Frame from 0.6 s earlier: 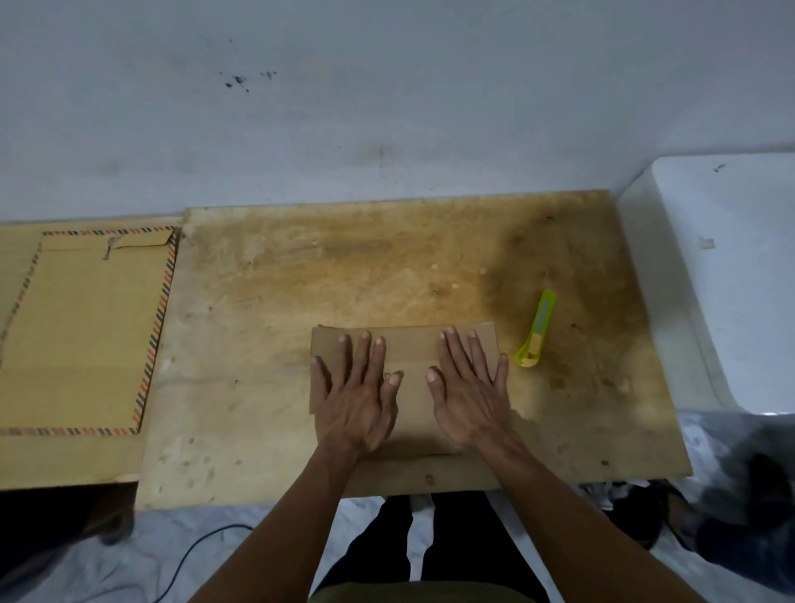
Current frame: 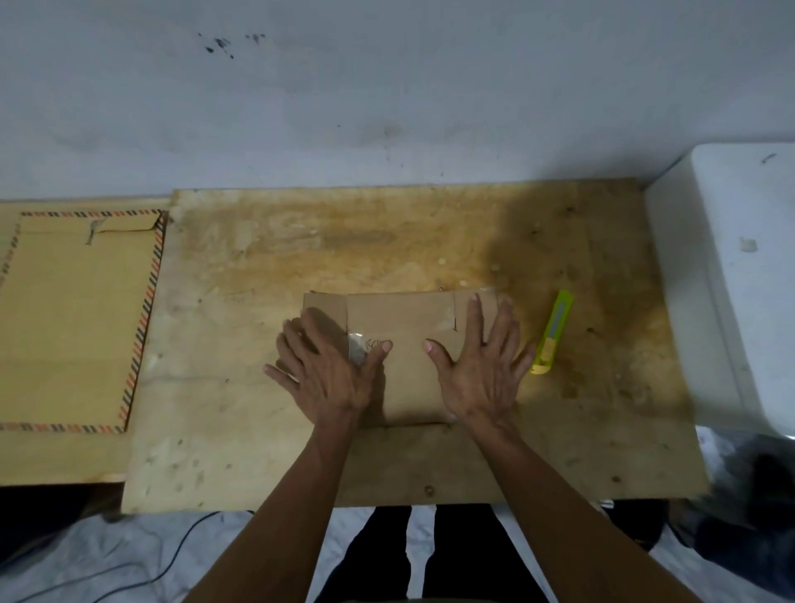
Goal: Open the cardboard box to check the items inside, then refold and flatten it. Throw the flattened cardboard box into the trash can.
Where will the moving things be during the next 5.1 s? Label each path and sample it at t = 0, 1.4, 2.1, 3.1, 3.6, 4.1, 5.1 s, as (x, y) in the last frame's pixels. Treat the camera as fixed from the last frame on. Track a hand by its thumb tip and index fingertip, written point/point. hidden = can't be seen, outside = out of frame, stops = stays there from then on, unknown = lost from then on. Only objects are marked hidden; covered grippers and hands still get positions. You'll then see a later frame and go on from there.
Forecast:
flattened brown cardboard box: (402, 358) (410, 359) (403, 355) (401, 345) (401, 347) (408, 343) outside
left hand: (389, 340)/(305, 315) (407, 338)/(354, 296) (383, 333)/(376, 301) (380, 326)/(369, 288) (382, 329)/(368, 296) (384, 323)/(367, 290) outside
right hand: (432, 341)/(478, 302) (420, 335)/(469, 293) (424, 328)/(429, 292) (421, 326)/(433, 289) (415, 324)/(435, 300) (421, 323)/(461, 297) outside

